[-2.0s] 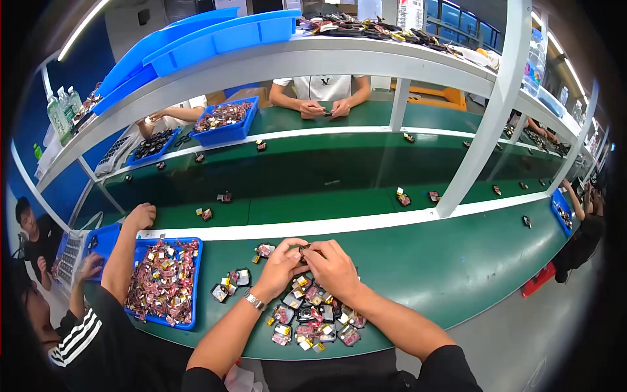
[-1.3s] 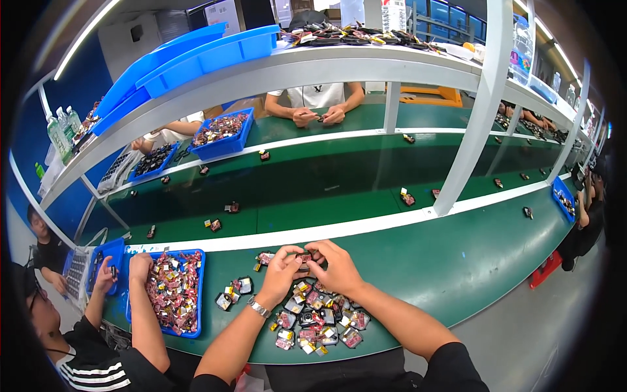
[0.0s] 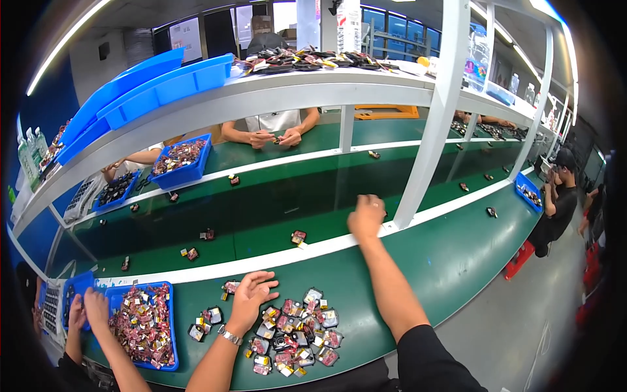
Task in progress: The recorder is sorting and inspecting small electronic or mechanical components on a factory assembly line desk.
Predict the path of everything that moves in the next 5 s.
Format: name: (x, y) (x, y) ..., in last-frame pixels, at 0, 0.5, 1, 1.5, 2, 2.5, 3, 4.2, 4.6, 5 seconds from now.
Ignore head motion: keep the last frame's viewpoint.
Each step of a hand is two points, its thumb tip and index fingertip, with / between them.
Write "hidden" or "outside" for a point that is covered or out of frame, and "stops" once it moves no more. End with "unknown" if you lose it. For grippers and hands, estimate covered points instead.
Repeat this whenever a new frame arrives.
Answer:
black module with red circuit board and battery: hidden (337, 218) (267, 292) (272, 290) (272, 289) (273, 288) (276, 290) (275, 286) stops
left hand: (267, 287)/(266, 275) (270, 286)/(274, 277) (265, 280)/(273, 271) (274, 285)/(279, 274) (274, 286)/(279, 274) (273, 286)/(278, 274) (276, 290)/(281, 277) (269, 286)/(273, 276) stops
right hand: (357, 209)/(362, 199) (342, 222)/(340, 209) (285, 294)/(275, 272) (288, 287)/(278, 280) (287, 289)/(282, 285) (286, 291)/(284, 286) (286, 293)/(285, 288) (281, 291)/(275, 285) (279, 294)/(272, 286) (281, 288)/(277, 283)

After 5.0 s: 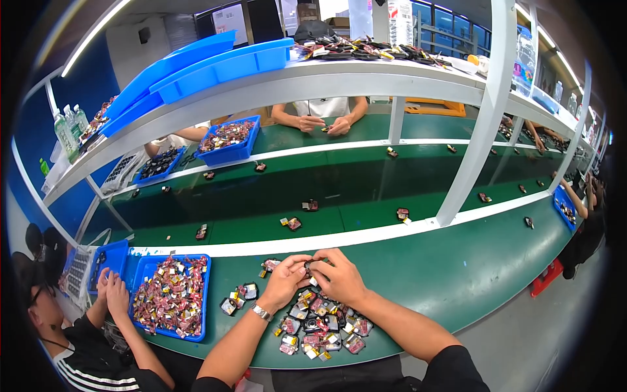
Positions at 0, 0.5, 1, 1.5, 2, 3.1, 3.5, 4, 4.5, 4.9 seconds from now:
black module with red circuit board and battery: (310, 268) (308, 271) (309, 272) (328, 267) (378, 216) (398, 215) stops
black module with red circuit board and battery: (310, 205) (310, 205) (310, 205) (310, 205) (310, 205) (310, 205) (352, 198) (338, 241) (320, 274) hidden
black module with red circuit board and battery: (292, 223) (292, 223) (292, 223) (292, 223) (292, 223) (292, 223) (292, 223) (292, 223) (345, 219) (293, 286)
right hand: (317, 272)/(314, 266) (317, 273)/(316, 265) (315, 271)/(317, 267) (315, 271)/(315, 262) (375, 210)/(378, 208) (353, 217)/(354, 203) (354, 209)/(365, 190) (335, 253)/(340, 228) (349, 223)/(360, 205) (323, 284)/(313, 252)

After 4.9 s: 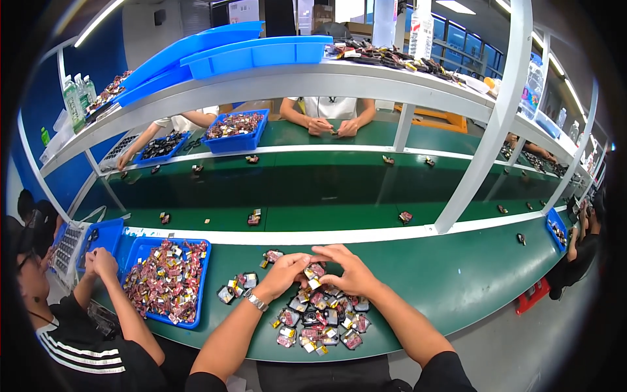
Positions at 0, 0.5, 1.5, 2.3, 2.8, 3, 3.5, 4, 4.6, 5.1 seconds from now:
left hand: (307, 258)/(319, 261) (305, 261)/(311, 252) (310, 267)/(316, 255) (307, 266)/(312, 261) (308, 268)/(311, 265) (308, 268)/(312, 265) (306, 265)/(311, 258) (305, 267)/(310, 257) stops
right hand: (324, 281)/(317, 249) (320, 270)/(314, 259) (321, 269)/(322, 264) (322, 272)/(319, 266) (320, 271)/(318, 267) (318, 274)/(317, 268) (317, 272)/(315, 266) stops

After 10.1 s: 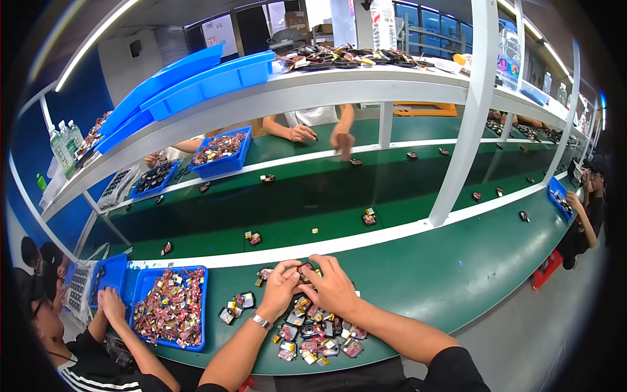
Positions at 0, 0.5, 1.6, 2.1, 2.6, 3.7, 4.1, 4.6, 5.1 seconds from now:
black module with red circuit board and battery: (307, 270) (339, 227) (407, 213) stops
black module with red circuit board and battery: (369, 217) (369, 217) (318, 292) (325, 273) (304, 273) (286, 281) (286, 278) (292, 278) (321, 265)
left hand: (298, 275)/(300, 265) (296, 272)/(299, 263) (290, 270)/(305, 274) (295, 273)/(299, 261) (302, 276)/(306, 264) (309, 280)/(313, 270) (307, 279)/(312, 269) (306, 281)/(311, 271) (300, 278)/(299, 269)
right hand: (309, 282)/(307, 271) (335, 233)/(342, 221) (305, 297)/(300, 262) (311, 281)/(310, 271) (321, 282)/(320, 276) (316, 288)/(315, 282) (315, 285)/(313, 279) (315, 285)/(311, 277) (308, 285)/(304, 276)

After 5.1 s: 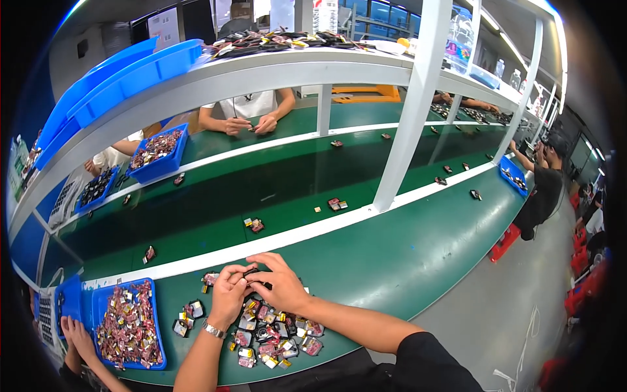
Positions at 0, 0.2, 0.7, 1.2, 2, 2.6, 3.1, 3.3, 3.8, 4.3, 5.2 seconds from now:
black module with red circuit board and battery: (251, 273) (250, 272) (247, 273) (247, 275) (248, 276) (248, 276) (248, 276) (249, 275) (256, 276) (262, 231) (262, 231)
black module with red circuit board and battery: (255, 225) (255, 225) (255, 225) (255, 225) (255, 225) (255, 225) (255, 225) (255, 225) (255, 225) (238, 259) (216, 308)
right hand: (254, 286)/(248, 277) (254, 285)/(246, 277) (256, 280)/(253, 273) (257, 278)/(255, 271) (258, 279)/(256, 275) (259, 279)/(255, 272) (261, 283)/(256, 274) (260, 282)/(257, 273) (258, 273)/(257, 264) (289, 214)/(294, 203) (265, 284)/(245, 258)

